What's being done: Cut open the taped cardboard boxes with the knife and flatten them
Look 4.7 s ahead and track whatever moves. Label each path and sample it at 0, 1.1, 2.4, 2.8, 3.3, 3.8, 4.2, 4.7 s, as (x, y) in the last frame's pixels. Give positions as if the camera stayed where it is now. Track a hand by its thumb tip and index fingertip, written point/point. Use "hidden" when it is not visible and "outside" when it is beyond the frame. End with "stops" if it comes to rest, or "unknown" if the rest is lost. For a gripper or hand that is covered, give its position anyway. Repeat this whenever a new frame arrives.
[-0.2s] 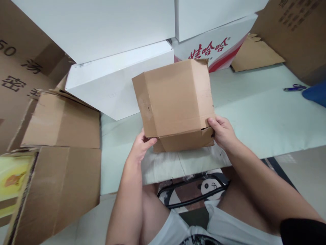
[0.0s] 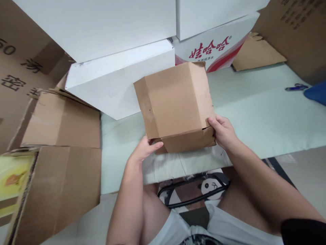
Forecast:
brown cardboard box: (177, 108) (176, 109) (156, 103) (161, 109) (227, 54) (244, 54) (239, 56) (208, 70)
left hand: (163, 143)/(162, 134) (154, 131)/(142, 127) (143, 132)/(138, 121) (144, 131)/(141, 126) (134, 129)/(133, 136) (139, 135)/(129, 143) (141, 136)/(130, 144) (152, 139)/(143, 146)
right hand: (207, 117)/(200, 119) (203, 117)/(202, 118) (195, 141)/(193, 141) (195, 145)/(191, 147) (203, 127)/(195, 129) (210, 117)/(203, 118) (209, 117)/(203, 118) (196, 126)/(189, 119)

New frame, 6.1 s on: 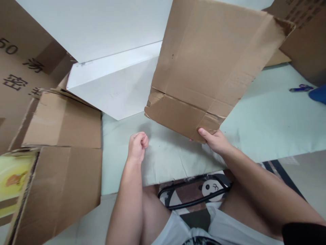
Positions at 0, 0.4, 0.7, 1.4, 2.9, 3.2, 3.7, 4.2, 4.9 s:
brown cardboard box: (209, 68) (208, 68) (202, 73) (199, 77) (188, 79) (187, 80) (187, 81) (165, 104) (70, 158)
left hand: (147, 136)/(137, 142) (147, 136)/(137, 142) (149, 136)/(140, 143) (152, 136)/(143, 143) (159, 140)/(153, 146) (158, 140)/(153, 144) (143, 130)/(137, 136) (125, 139)/(133, 132) (94, 138)/(96, 131)
right hand: (198, 129)/(189, 127) (198, 129)/(190, 126) (198, 129)/(189, 125) (197, 130)/(188, 124) (191, 135)/(186, 132) (191, 135)/(186, 133) (194, 136)/(187, 134) (192, 146)/(187, 146) (204, 136)/(185, 140)

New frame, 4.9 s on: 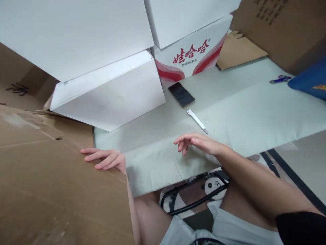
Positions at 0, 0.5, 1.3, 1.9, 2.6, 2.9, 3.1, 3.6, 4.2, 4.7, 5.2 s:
brown cardboard box: (59, 180) (151, 113) (214, 55) (203, 68) (202, 64) (202, 66) (200, 67) (200, 68) (199, 66) (197, 65) (165, 84)
brown cardboard box: (54, 213) (54, 213) (54, 213) hidden hidden (42, 231) (75, 219) (103, 193) (104, 168) (104, 156) (90, 167)
left hand: (83, 156)/(85, 148) (135, 148)/(131, 137) (123, 138)/(126, 142) unknown
right hand: (190, 140)/(174, 145) (187, 139)/(179, 130) (221, 109)/(225, 106) (218, 114)/(222, 108) (217, 114)/(222, 112) (218, 113)/(222, 114) (215, 115)/(220, 116) (215, 115)/(221, 114) (217, 113)/(221, 110) (214, 113)/(213, 110) (228, 117)/(215, 112)

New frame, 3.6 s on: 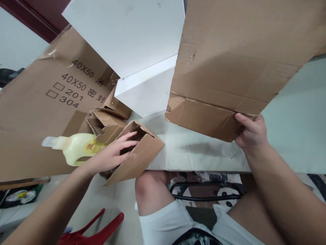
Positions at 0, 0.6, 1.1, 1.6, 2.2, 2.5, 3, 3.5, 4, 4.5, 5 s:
brown cardboard box: (234, 65) (234, 63) (232, 61) (191, 81) outside outside (312, 42) stops
brown cardboard box: (133, 153) (137, 138) (138, 130) (129, 135) (129, 135) (129, 135) (129, 135) (129, 135) (138, 133) (169, 129) (174, 115)
left hand: (136, 153)/(143, 146) (138, 138)/(143, 138) (138, 135)/(137, 134) (179, 112)/(170, 102) (253, 85)/(232, 81) (192, 129)/(179, 135) (177, 134)/(165, 140) unknown
right hand: (233, 115)/(241, 116) (235, 114)/(242, 112) (232, 114)/(234, 110) (242, 118)/(233, 113) (322, 92)/(318, 86) (314, 97)/(306, 96) (277, 77)/(286, 80) (160, 112)/(160, 110) (146, 132)/(146, 129) (178, 120)/(180, 115) (204, 122)/(202, 110)

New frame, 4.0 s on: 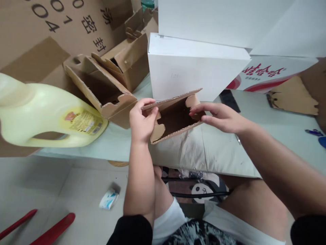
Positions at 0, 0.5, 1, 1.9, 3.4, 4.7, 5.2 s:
brown cardboard box: (174, 117) (210, 123) (209, 110) (219, 118) (232, 129) (196, 116) (224, 156)
white utility knife: (238, 139) hidden hidden (236, 124) (287, 134) (226, 137) hidden
left hand: (156, 108)/(157, 103) (204, 147)/(201, 127) (193, 115)/(193, 120) (212, 129)/(219, 122) (244, 159)/(242, 136) (180, 110)/(167, 96) (199, 125)/(195, 123)
right hand: (198, 119)/(192, 115) (223, 117)/(227, 111) (254, 126)/(241, 114) (235, 130)/(234, 123) (260, 127)/(258, 127) (238, 128)/(232, 122) (272, 136)/(241, 133)

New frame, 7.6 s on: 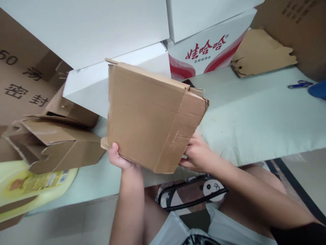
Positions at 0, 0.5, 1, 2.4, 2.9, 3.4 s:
brown cardboard box: (153, 119) (162, 124) (156, 128) (165, 140) (160, 142) (162, 140)
left hand: (114, 142)/(120, 129) (120, 142)/(122, 132) (106, 141)/(114, 130) unknown
right hand: (172, 157)/(171, 153) (177, 161)/(173, 161) (209, 122)/(208, 121) (199, 131)/(187, 128) (192, 136)/(183, 117) (200, 130)/(191, 119)

